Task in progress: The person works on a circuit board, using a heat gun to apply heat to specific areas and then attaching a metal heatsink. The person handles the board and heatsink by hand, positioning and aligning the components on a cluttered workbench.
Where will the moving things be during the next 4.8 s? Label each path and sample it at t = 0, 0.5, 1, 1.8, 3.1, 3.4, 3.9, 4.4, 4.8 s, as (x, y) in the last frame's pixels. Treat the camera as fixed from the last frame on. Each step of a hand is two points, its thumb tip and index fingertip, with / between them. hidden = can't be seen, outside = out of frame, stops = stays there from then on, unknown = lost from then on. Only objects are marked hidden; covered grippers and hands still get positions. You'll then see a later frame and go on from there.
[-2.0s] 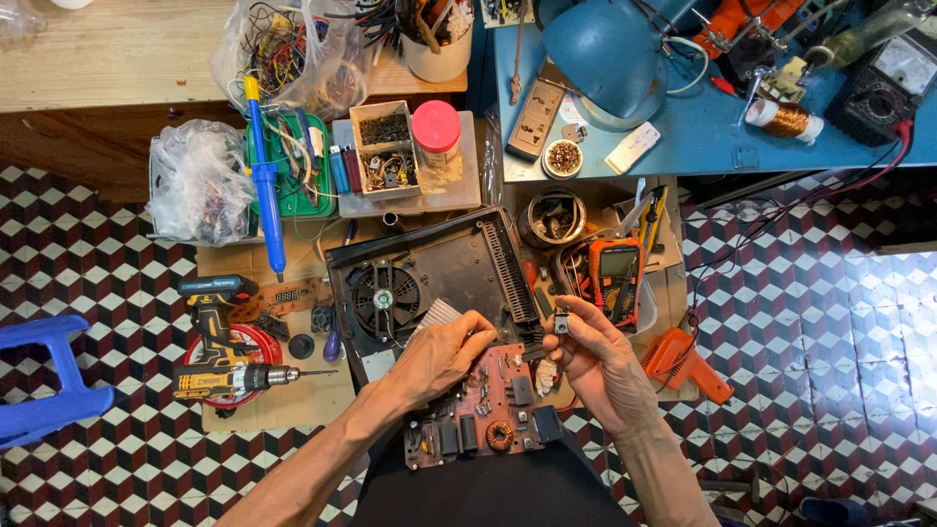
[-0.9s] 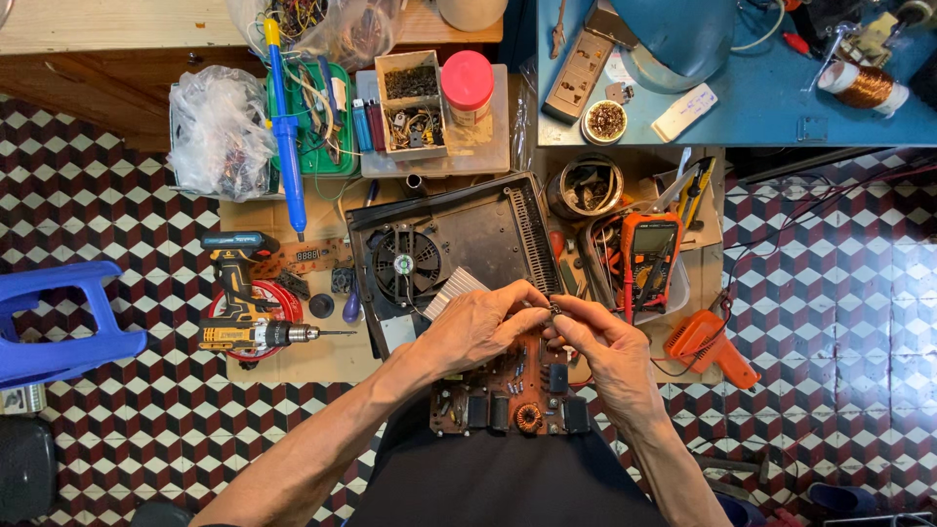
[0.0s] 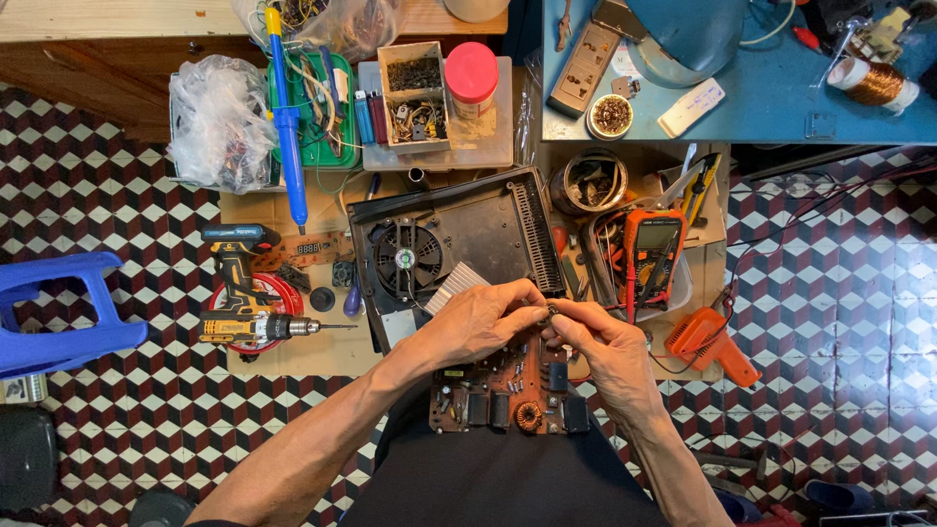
brown and green circuit board: (508, 388) (508, 388) (509, 386) (506, 386) (507, 391) (506, 388) (507, 388) (507, 372) (522, 337)
small black transistor: (552, 310) (555, 309) (547, 326) (548, 327) (549, 332) (548, 329) (551, 338) (541, 318) (536, 272)
left hand: (543, 312)/(540, 313) (542, 307)/(540, 309) (533, 312)/(542, 314) (533, 314)/(542, 318) (534, 326)/(545, 323) (533, 326)/(547, 321) (541, 332)/(539, 330) (528, 313)/(532, 314) (522, 268)/(523, 270)
right hand: (561, 324)/(549, 306) (571, 320)/(562, 300) (562, 359)/(556, 333) (567, 361)/(561, 334) (570, 366)/(557, 340) (569, 365)/(557, 339) (562, 360)/(551, 338) (605, 321)/(591, 309) (590, 312)/(565, 299)

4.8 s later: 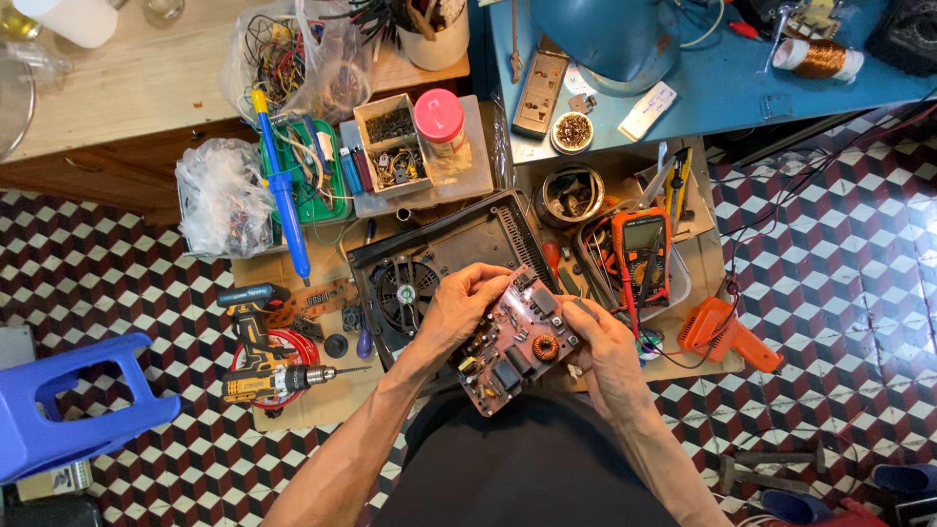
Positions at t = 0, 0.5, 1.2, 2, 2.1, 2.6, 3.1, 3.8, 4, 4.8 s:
brown and green circuit board: (515, 343) (554, 351) (567, 350) (590, 342) (592, 347) (631, 362) (608, 353) (556, 301) (556, 275) (721, 271)
left hand: (507, 277)/(511, 280) (523, 277)/(537, 271) (524, 286)/(533, 289) (517, 269)/(534, 267) (496, 261)/(512, 262) (422, 260)/(424, 247) (463, 258)/(462, 238) (524, 192)/(524, 188) (488, 172)/(488, 178) (641, 278)/(644, 259)
right hand: (575, 309)/(553, 301) (597, 272)/(581, 289) (594, 259)/(579, 282) (590, 247)/(578, 269) (596, 256)/(587, 279) (673, 306)/(658, 305) (647, 332)/(615, 324) (602, 283)/(558, 284) (654, 287)/(593, 271) (769, 275)/(697, 237)

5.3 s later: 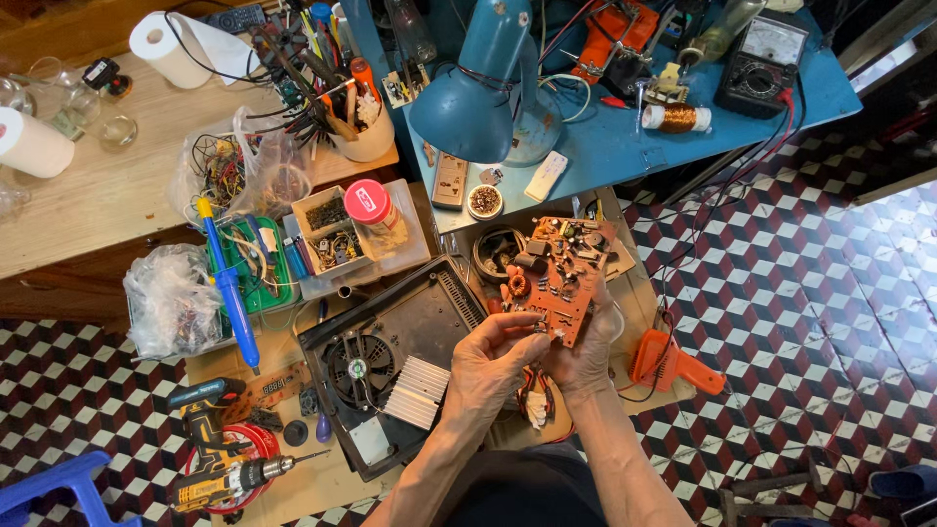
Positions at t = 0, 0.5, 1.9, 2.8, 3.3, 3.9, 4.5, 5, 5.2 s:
brown and green circuit board: (559, 281) (555, 272) (533, 268) (530, 270) (530, 276) (527, 281) (531, 275) (540, 267) (540, 268)
left hand: (537, 339)/(536, 319) (497, 310)/(516, 301) (508, 327)/(509, 309) (510, 331)/(507, 315) (505, 331)/(506, 312) (505, 337)/(504, 313) (496, 335)/(497, 313) (502, 344)/(499, 324) (502, 346)/(499, 328)
right hand: (602, 280)/(554, 266) (581, 272)/(553, 262) (552, 272)/(522, 253) (551, 276)/(525, 260) (547, 277)/(526, 258) (541, 280)/(524, 263) (537, 285)/(530, 261) (534, 304)/(549, 251) (534, 305)/(550, 250)

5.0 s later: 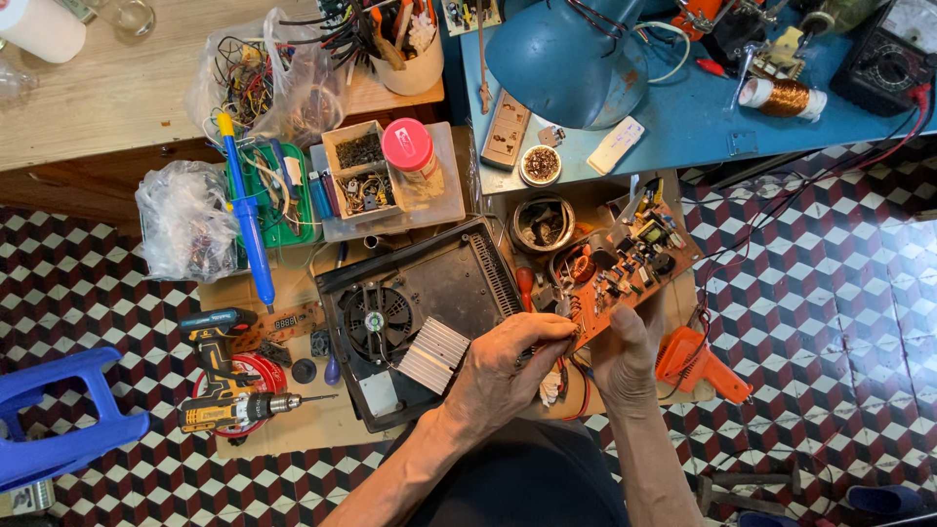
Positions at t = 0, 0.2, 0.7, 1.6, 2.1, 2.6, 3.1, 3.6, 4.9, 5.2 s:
brown and green circuit board: (627, 269) (625, 269) (610, 273) (601, 281) (588, 271) (583, 286) (582, 285) (579, 285) (535, 316) (535, 333)
left hand: (566, 348)/(567, 326) (565, 350)/(566, 330) (555, 340)/(560, 324) (555, 346)/(558, 341) (548, 342)/(540, 322) (534, 326)/(537, 311) (521, 315)/(530, 306) (516, 302)/(522, 303) (483, 285)/(496, 288) (479, 305)/(495, 306)
right hand: (615, 313)/(634, 247) (615, 314)/(634, 246) (601, 304)/(610, 250) (591, 315)/(608, 249) (564, 279)/(594, 258) (594, 291)/(627, 281) (614, 309)/(632, 286) (608, 317)/(630, 292) (716, 410)/(724, 400) (738, 394)/(752, 355)

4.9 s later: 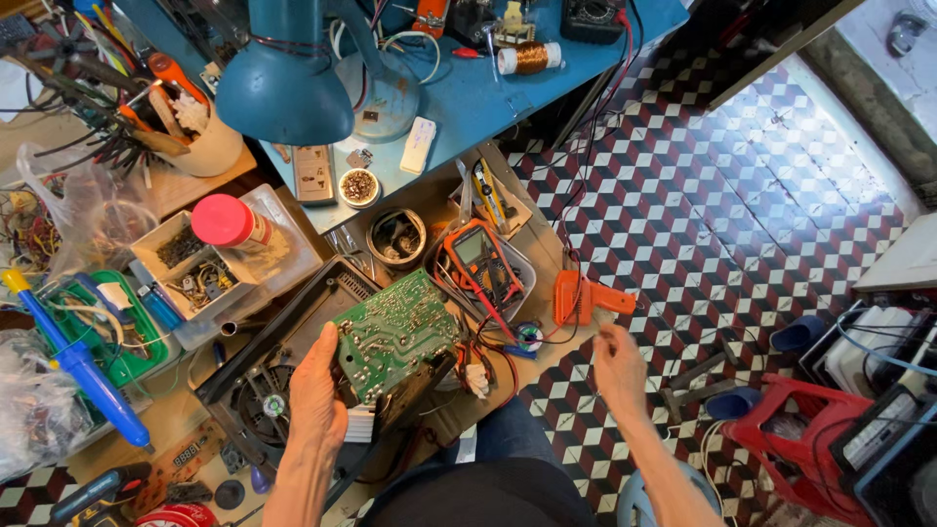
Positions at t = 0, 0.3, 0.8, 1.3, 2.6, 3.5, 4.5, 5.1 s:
brown and green circuit board: (395, 335) (400, 351) (425, 346) (379, 344) (368, 342) stops
orange soldering gun: (584, 299) (593, 302) (612, 329) (669, 308) (410, 213) (402, 226) (401, 327) (395, 330)
left hand: (329, 330)/(348, 326) (329, 351)/(350, 344) (357, 347)/(378, 342) (316, 343)/(337, 335) (314, 344)/(335, 344) (312, 345)/(332, 341) (319, 344)/(332, 343) (318, 343)/(338, 346)
right hand: (597, 340)/(603, 328) (622, 316)/(617, 279) (630, 319)/(620, 311) (651, 343)/(646, 323) (370, 242)/(382, 237) (373, 257)/(388, 227) (373, 367)/(382, 346) (368, 368)/(378, 360)

